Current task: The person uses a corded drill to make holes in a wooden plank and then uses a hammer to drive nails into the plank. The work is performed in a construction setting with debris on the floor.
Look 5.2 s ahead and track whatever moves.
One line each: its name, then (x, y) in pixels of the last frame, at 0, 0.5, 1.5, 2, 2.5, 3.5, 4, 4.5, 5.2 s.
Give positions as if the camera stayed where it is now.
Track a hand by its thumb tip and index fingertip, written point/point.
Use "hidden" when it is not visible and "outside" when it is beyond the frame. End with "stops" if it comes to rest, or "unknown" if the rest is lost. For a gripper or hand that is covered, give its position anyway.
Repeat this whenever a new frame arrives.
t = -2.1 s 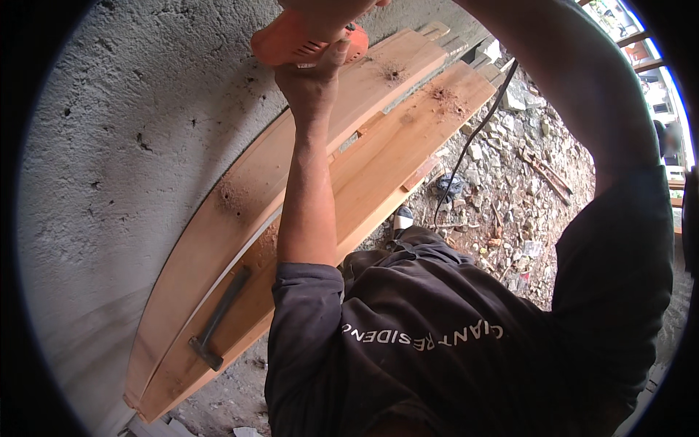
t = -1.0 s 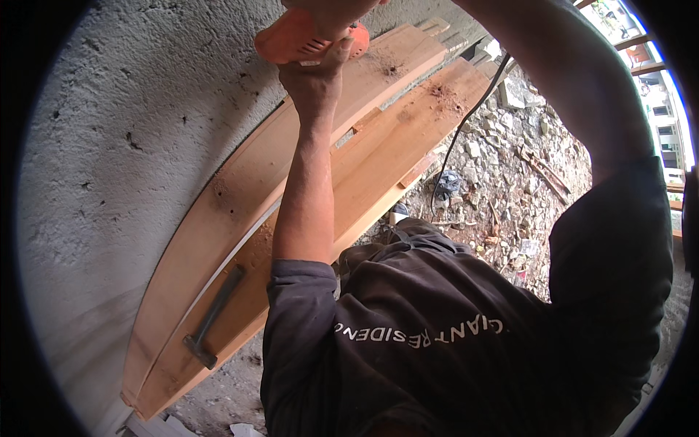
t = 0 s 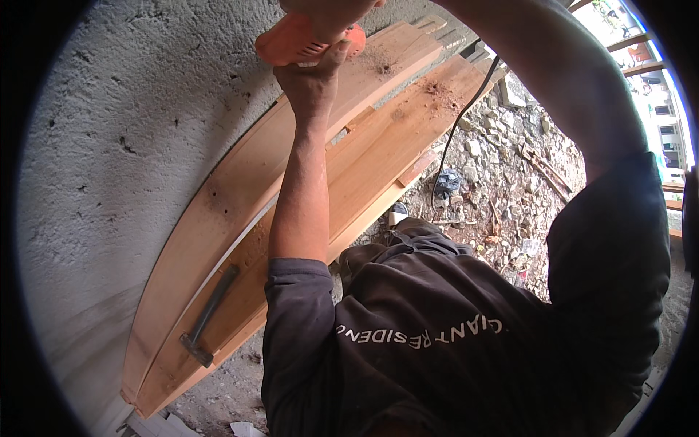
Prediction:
orange corded drill: (308, 38) (309, 39) (318, 41) (320, 35) (298, 43) (469, 179) (473, 233) (477, 252) (476, 247)
left hand: (349, 40)/(326, 29) (349, 41)/(326, 27) (350, 44)/(327, 29) (347, 43)/(323, 28) (333, 47)/(303, 30) (490, 222)/(502, 188) (452, 235)/(439, 218) (371, 302)/(355, 303) (400, 278)/(391, 280)
right hand: (340, 31)/(341, 10) (338, 36)/(335, 15) (344, 41)/(336, 24) (346, 41)/(332, 23) (332, 34)/(316, 24) (543, 304)/(545, 297) (523, 262)/(518, 267) (500, 264)/(498, 266) (483, 278)/(485, 279)

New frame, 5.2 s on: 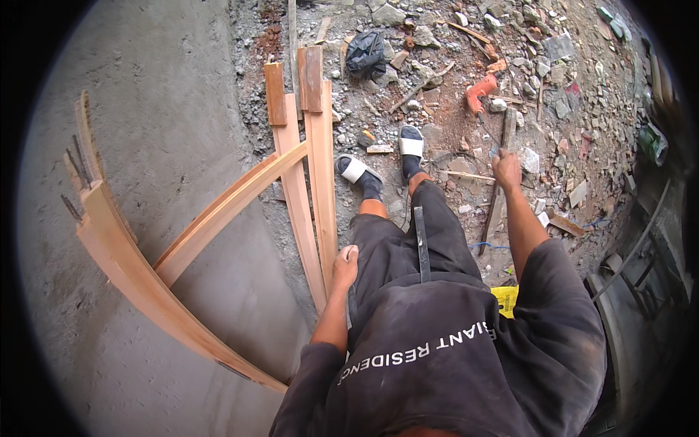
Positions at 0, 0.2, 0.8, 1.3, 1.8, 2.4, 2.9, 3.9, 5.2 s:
long metal nail: hidden hidden hidden hidden hidden hidden (332, 68) (310, 210) (298, 343)
left hand: (354, 248)/(354, 248) (351, 241)/(350, 240) (333, 129)/(333, 130) (363, 53)/(359, 52) (371, 57)/(361, 51) (362, 58)/(350, 50) (335, 59)/(333, 61) (302, 206)/(317, 205) (295, 347)/(296, 337)
right hand: (495, 155)/(502, 151) (456, 181)/(463, 177) (437, 199)/(442, 205) (474, 176)/(478, 178) (474, 172)/(478, 173) (467, 177)/(471, 179) (459, 182)/(463, 185) (484, 152)/(488, 149) (239, 355)/(231, 350)

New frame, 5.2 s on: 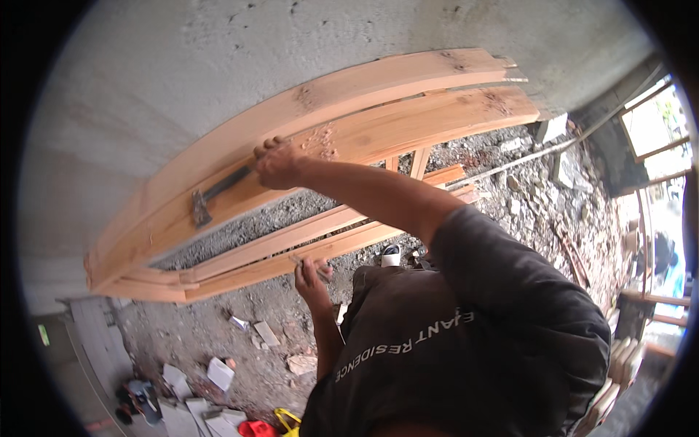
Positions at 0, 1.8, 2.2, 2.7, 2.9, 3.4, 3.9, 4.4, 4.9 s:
hatchet-style hammer with dark handle: (223, 187) (558, 209) (567, 179) (564, 172) (563, 171) (566, 173) (577, 123) (540, 89) (530, 88)
long metal nail: (309, 263) (501, 98) (499, 96) (494, 94) (498, 95) (501, 96) stops
left hand: (306, 260)/(312, 258) (486, 94)/(483, 103) (488, 94)/(484, 107) (485, 94)/(482, 103) (489, 95)/(485, 102) (490, 97)/(488, 102) (495, 98)/(494, 105) (496, 97)/(492, 101) (499, 100)/(494, 109)
right hand: (260, 178)/(256, 162) (542, 226)/(542, 235) (553, 198)/(552, 204) (553, 192)/(551, 196) (552, 192)/(551, 196) (554, 192)/(553, 197) (569, 150)/(569, 141) (548, 109)/(537, 82) (542, 104)/(533, 82)

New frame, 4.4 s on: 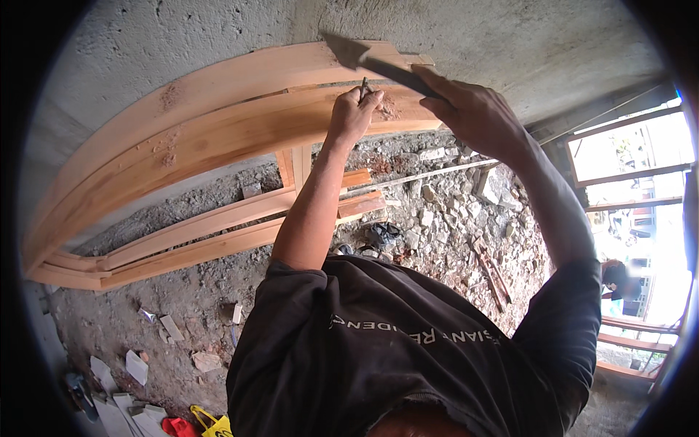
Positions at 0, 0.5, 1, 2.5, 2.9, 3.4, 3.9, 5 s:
hatchet-style hammer with dark handle: (390, 72) (390, 76) (407, 67) (386, 22) (376, 51) (392, 41) (446, 12) (436, 70)
long metal nail: (364, 88) (370, 92) (383, 103) stops
left hand: (379, 94)/(377, 99) (382, 97)/(378, 108) (379, 105)/(376, 112) (325, 123)/(329, 136) stops
right hand: (428, 106)/(420, 71) (424, 99)/(419, 72) (439, 95)/(439, 74) (427, 64)/(426, 32) (421, 83)/(415, 54) (434, 81)/(434, 63) (463, 66)/(469, 66) (457, 112)/(470, 121)

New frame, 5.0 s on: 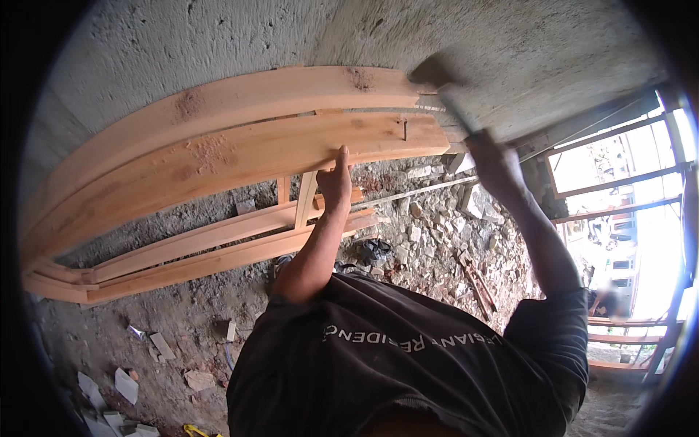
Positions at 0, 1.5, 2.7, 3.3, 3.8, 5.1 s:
hatchet-style hammer with dark handle: (453, 106) (430, 129) (474, 168) (452, 150) (431, 127) (460, 141)
left hand: (343, 147)/(344, 157) (343, 149)/(342, 157) (398, 145)/(392, 150) (399, 144)/(394, 153) (368, 140)/(373, 159) (373, 150)/(372, 165)
right hand: (470, 144)/(479, 151) (454, 149)/(467, 155) (479, 198)/(478, 209) (463, 179)/(464, 181) (458, 156)/(462, 149) (458, 167)/(458, 171)

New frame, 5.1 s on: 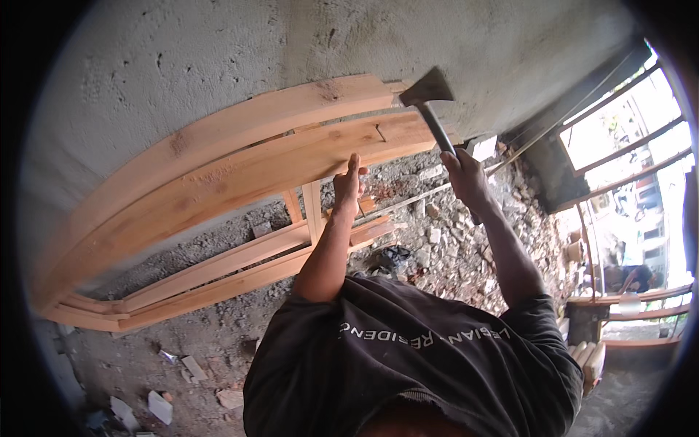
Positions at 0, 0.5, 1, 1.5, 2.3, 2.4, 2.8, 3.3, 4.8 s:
hatchet-style hammer with dark handle: (437, 130) (427, 173) (439, 155) (416, 180) (409, 170) (427, 173) (448, 216) (446, 187) (387, 89)
long metal nail: hidden (313, 231) (306, 230) (355, 224) (350, 154) (319, 120) (363, 114) (370, 120) (366, 115)
left hand: (357, 158)/(361, 172) (291, 180)/(300, 188) (285, 172)/(293, 187) (326, 163)/(348, 180) (347, 146)/(351, 151) (323, 115)/(327, 118) (357, 107)/(358, 109) (368, 110)/(366, 112) (370, 121)/(359, 111)
right hand: (438, 158)/(443, 162) (427, 191)/(421, 202) (430, 168)/(423, 173) (394, 207)/(400, 207) (390, 195)/(395, 196) (406, 197)/(410, 198) (428, 231)/(431, 234) (438, 212)/(440, 211) (413, 112)/(422, 105)

